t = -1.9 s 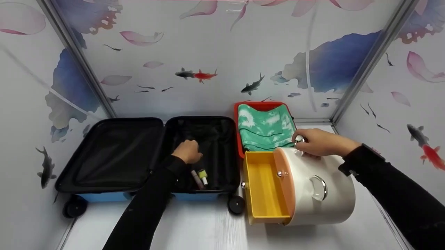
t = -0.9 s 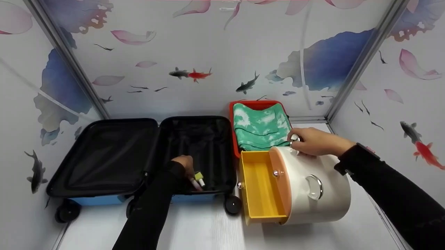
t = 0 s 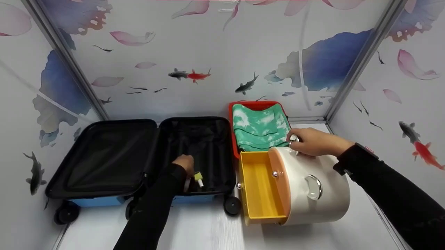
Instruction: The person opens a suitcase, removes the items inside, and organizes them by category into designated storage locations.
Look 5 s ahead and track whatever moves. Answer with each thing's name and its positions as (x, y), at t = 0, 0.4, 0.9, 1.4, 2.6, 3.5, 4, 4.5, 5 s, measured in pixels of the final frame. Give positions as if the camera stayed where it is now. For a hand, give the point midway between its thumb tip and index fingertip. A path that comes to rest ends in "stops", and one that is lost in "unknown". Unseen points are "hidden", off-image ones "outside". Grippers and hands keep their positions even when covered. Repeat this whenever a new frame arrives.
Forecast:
pink lip gloss tube: (187, 184) (188, 184) (198, 161) (244, 153) hidden (268, 203) (268, 203) hidden hidden
yellow organizer drawer: (261, 187) (261, 187) (261, 187) (261, 187) (261, 187) (261, 187) (262, 187) (269, 187) (274, 190)
left hand: (196, 174) (196, 174) (208, 152) (248, 144) (265, 181) (244, 181) (247, 185) (264, 185) (275, 185)

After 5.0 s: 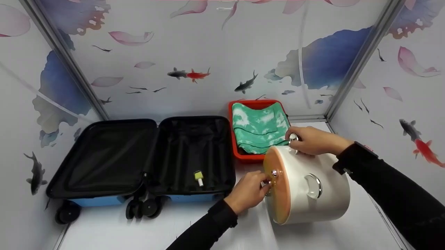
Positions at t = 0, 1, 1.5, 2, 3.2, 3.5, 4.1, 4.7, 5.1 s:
yellow-green nail polish bottle: (199, 178) (199, 178) (199, 178) (199, 178) (199, 178) (199, 178) (197, 178) (223, 155) (250, 167)
gray-green organizer drawer: hidden (269, 198) (264, 194) (258, 194) stops
left hand: (274, 184) (268, 195) (255, 196) (242, 198) (215, 156) (210, 171) (206, 174) (230, 153) (256, 166)

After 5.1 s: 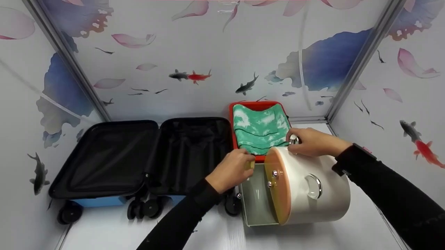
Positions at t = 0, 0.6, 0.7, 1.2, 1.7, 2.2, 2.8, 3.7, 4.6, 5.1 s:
yellow-green nail polish bottle: (251, 167) hidden hidden hidden (257, 198) (257, 198) hidden hidden hidden hidden
gray-green organizer drawer: (258, 196) (258, 196) (258, 196) (258, 196) (258, 196) (257, 195) (264, 195) (271, 197) stops
left hand: (257, 166) (262, 195) (262, 196) (264, 193) (245, 191) (240, 199) (258, 197) (260, 187) (210, 193) (210, 195)

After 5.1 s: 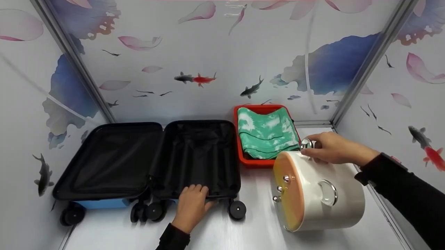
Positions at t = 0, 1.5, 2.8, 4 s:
white cosmetics organizer with drawers: (319, 190) (344, 170) (329, 130) (323, 121)
right hand: (305, 152) (338, 141) (326, 112) (319, 99)

